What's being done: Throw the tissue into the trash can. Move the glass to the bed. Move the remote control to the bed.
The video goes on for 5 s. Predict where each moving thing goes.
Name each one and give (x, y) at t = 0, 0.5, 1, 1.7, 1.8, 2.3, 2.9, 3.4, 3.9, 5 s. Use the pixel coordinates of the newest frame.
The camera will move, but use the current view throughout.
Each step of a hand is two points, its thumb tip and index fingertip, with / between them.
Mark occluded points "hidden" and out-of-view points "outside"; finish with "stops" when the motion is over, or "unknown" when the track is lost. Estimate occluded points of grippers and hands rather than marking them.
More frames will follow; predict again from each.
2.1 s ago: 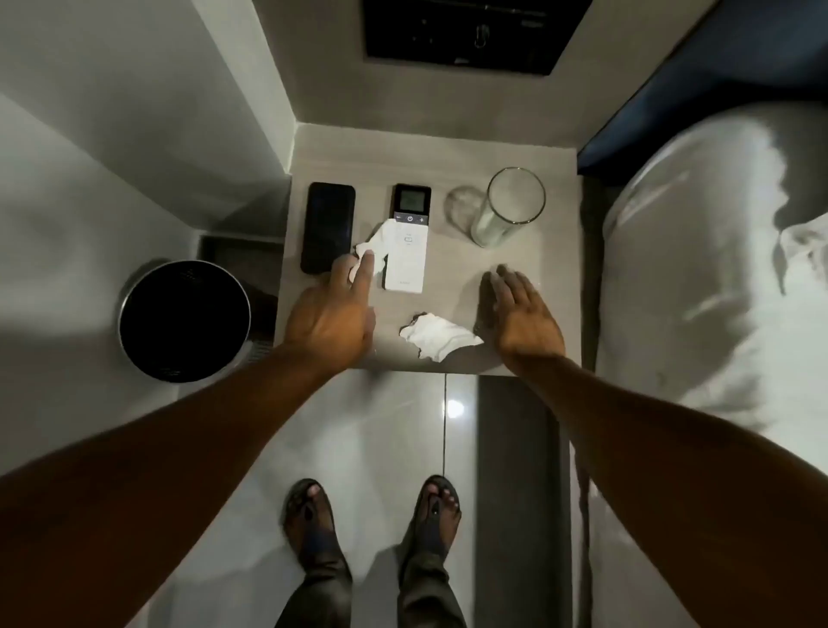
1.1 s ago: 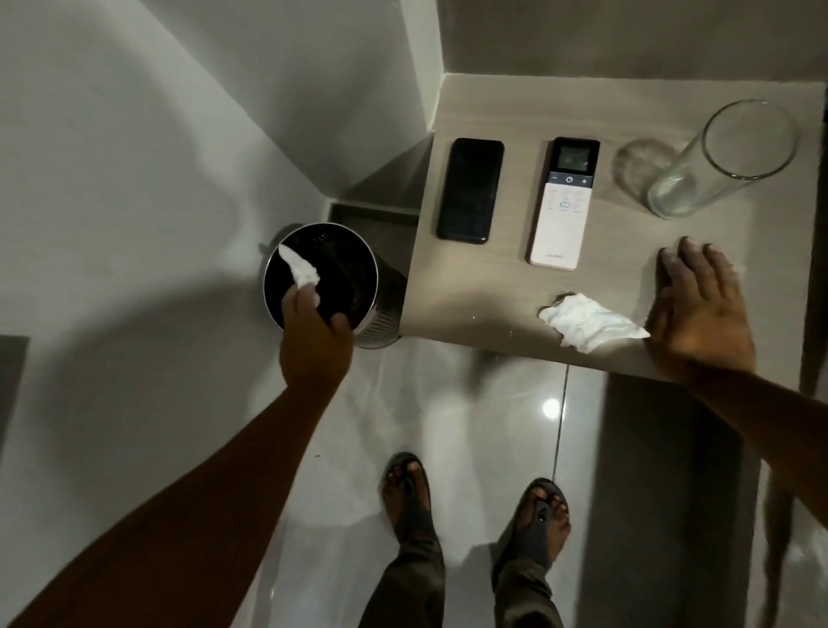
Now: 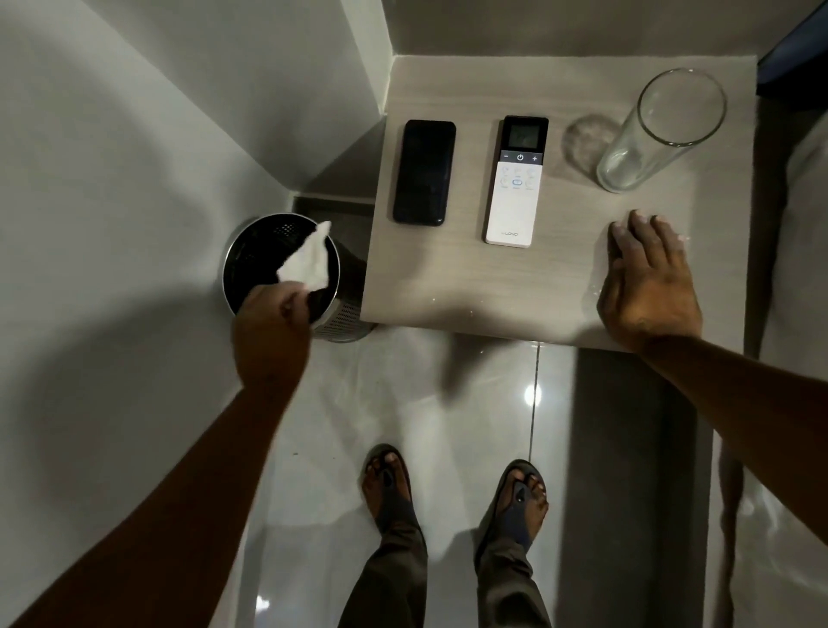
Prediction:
crumpled white tissue: (307, 262) (306, 280) (306, 297) (306, 297) (306, 297) hidden hidden hidden hidden hidden
clear drinking glass: (660, 131) (660, 131) (660, 131) (660, 131) (660, 131) (660, 131) outside outside outside outside
white and black remote control: (516, 181) (516, 181) (516, 181) (516, 181) (516, 181) (516, 181) (516, 181) (516, 181) (516, 181) outside
left hand: (291, 297)/(294, 296) (364, 287)/(343, 264) (503, 298)/(494, 266) (501, 295)/(491, 265) (503, 297)/(493, 266) (667, 184)/(629, 70) outside outside (742, 137)/(729, 62) outside
right hand: (617, 261)/(625, 226) (619, 262)/(627, 226) (618, 262)/(625, 226) (615, 263)/(620, 226) (615, 261)/(621, 225) (639, 186)/(696, 139) (784, 171)/outside outside outside outside

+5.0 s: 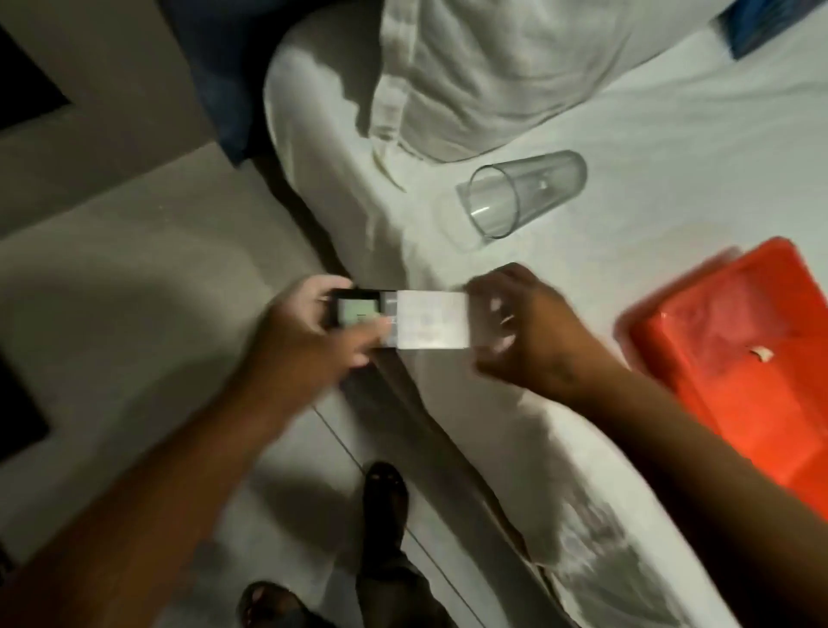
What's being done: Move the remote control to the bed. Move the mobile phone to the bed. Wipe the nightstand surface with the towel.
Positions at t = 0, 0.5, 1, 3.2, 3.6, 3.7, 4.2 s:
white and black remote control: (414, 319) (565, 250) hidden hidden (565, 257) stops
black mobile phone: (17, 408) outside outside (635, 172) stops
folded red towel: (718, 324) (718, 324) hidden (757, 344) (753, 348) outside (349, 230)
left hand: (400, 331)/(383, 294) (543, 299)/(512, 267) (21, 375)/outside unknown
right hand: (499, 352)/(484, 295) (611, 262)/(593, 214) (136, 424)/(139, 392) (726, 337)/(734, 380) (705, 338)/(718, 356) (756, 344)/(757, 350) (393, 307)/(407, 286)

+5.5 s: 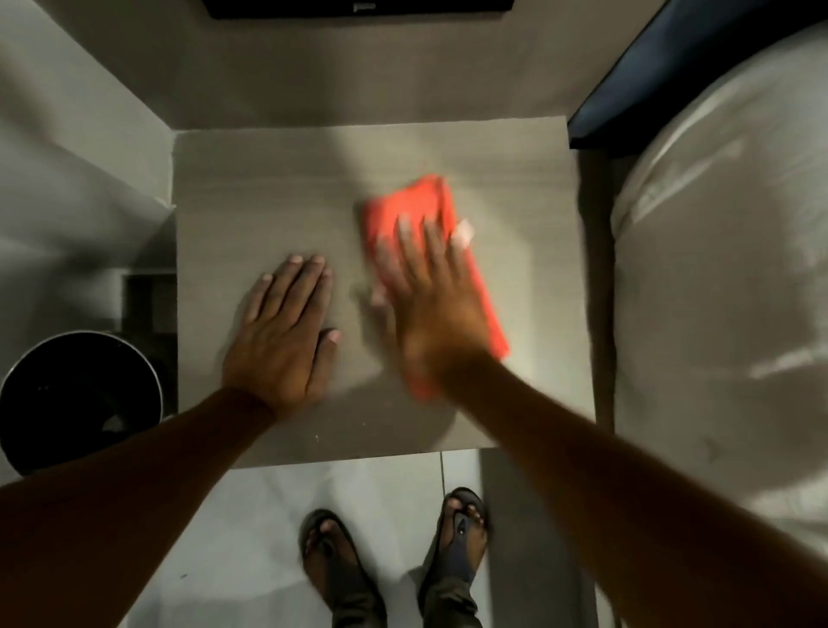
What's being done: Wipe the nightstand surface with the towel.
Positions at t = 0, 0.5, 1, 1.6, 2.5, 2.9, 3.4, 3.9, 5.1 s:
folded red towel: (433, 282) (447, 232) (459, 199) (469, 200) (405, 361) (394, 323) (403, 283) (224, 215) (306, 378)
left hand: (330, 328)/(318, 268) (330, 328)/(319, 271) (330, 329)/(320, 272) (329, 328)/(318, 270) (328, 327)/(318, 269) (331, 328)/(320, 270) (433, 283)/(418, 226) (252, 212)/(224, 158) (309, 361)/(308, 290)
right hand: (384, 293)/(394, 240) (397, 261)/(407, 214) (416, 188)/(433, 139) (422, 196)/(429, 149) (351, 356)/(358, 308) (476, 283)/(486, 238) stops

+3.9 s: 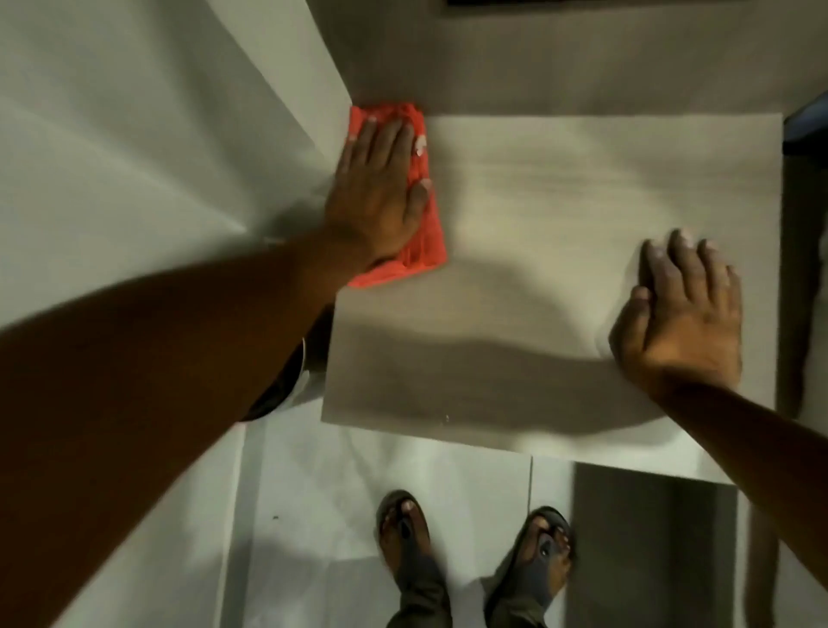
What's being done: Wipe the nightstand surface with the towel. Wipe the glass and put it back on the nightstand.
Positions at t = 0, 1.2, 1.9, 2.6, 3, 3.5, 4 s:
folded red towel: (392, 197) (445, 362) (389, 202) (399, 319) (522, 358) (572, 393) outside
left hand: (420, 195)/(401, 143) (450, 346)/(457, 277) (422, 195)/(397, 138) (422, 278)/(401, 224) (553, 339)/(536, 278) (609, 367)/(594, 284) outside
right hand: (643, 294)/(664, 244) (644, 296)/(665, 246) (644, 294)/(665, 244) (641, 294)/(663, 243) (643, 294)/(664, 243) (679, 319)/(683, 280) unknown

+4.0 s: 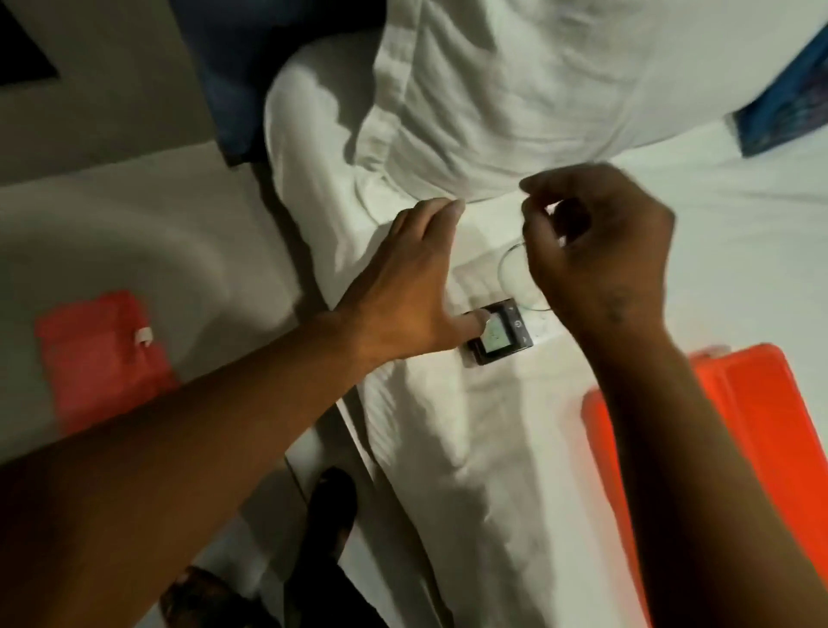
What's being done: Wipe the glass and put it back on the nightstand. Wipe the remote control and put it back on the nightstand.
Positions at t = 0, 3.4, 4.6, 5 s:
clear drinking glass: (520, 274) outside hidden hidden
folded red towel: (106, 363) (71, 383) (123, 340) (123, 340)
left hand: (489, 316)/(461, 210) outside (255, 347)/(205, 303) (524, 359)/(505, 301)
right hand: (557, 208)/(550, 178) (90, 343)/(76, 356) (284, 264)/(296, 242) (565, 290)/(570, 275)

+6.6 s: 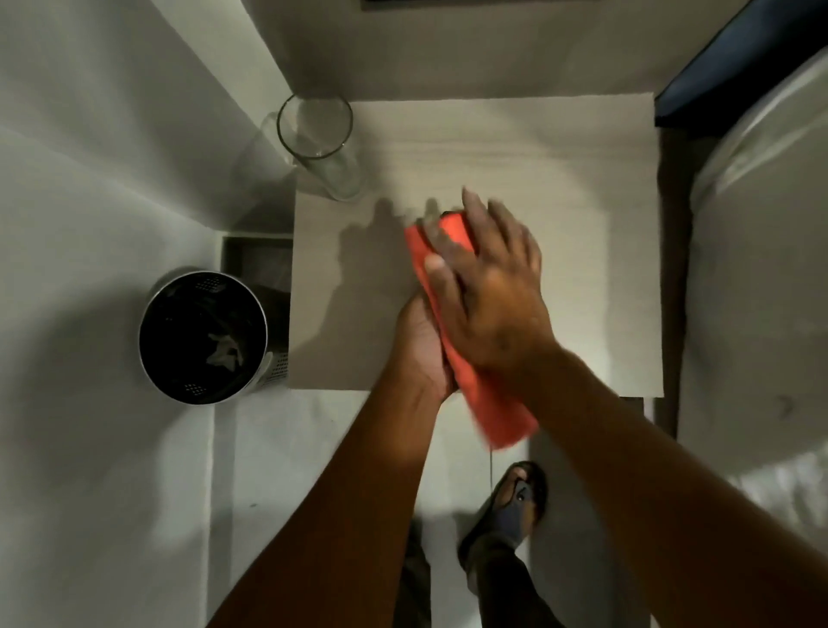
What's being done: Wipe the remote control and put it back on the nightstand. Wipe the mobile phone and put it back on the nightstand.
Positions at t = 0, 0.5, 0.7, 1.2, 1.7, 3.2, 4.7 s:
white and black remote control: (443, 257) (463, 229) (471, 241) (442, 227) (439, 209) hidden (441, 215)
black mobile phone: hidden hidden hidden hidden hidden outside (561, 417)
folded red towel: (468, 330) (476, 360) (513, 365) (517, 344) (538, 333) (765, 352) (534, 333)
left hand: (454, 264)/(493, 253) (462, 258)/(499, 257) (468, 246)/(510, 254) (480, 229)/(441, 211) (466, 198)/(413, 173) outside (513, 316)/(562, 317)
right hand: (437, 253)/(435, 217) (467, 250)/(464, 225) (476, 195)/(493, 187) (549, 210)/(544, 261) (547, 203)/(545, 233) outside (510, 243)/(496, 225)

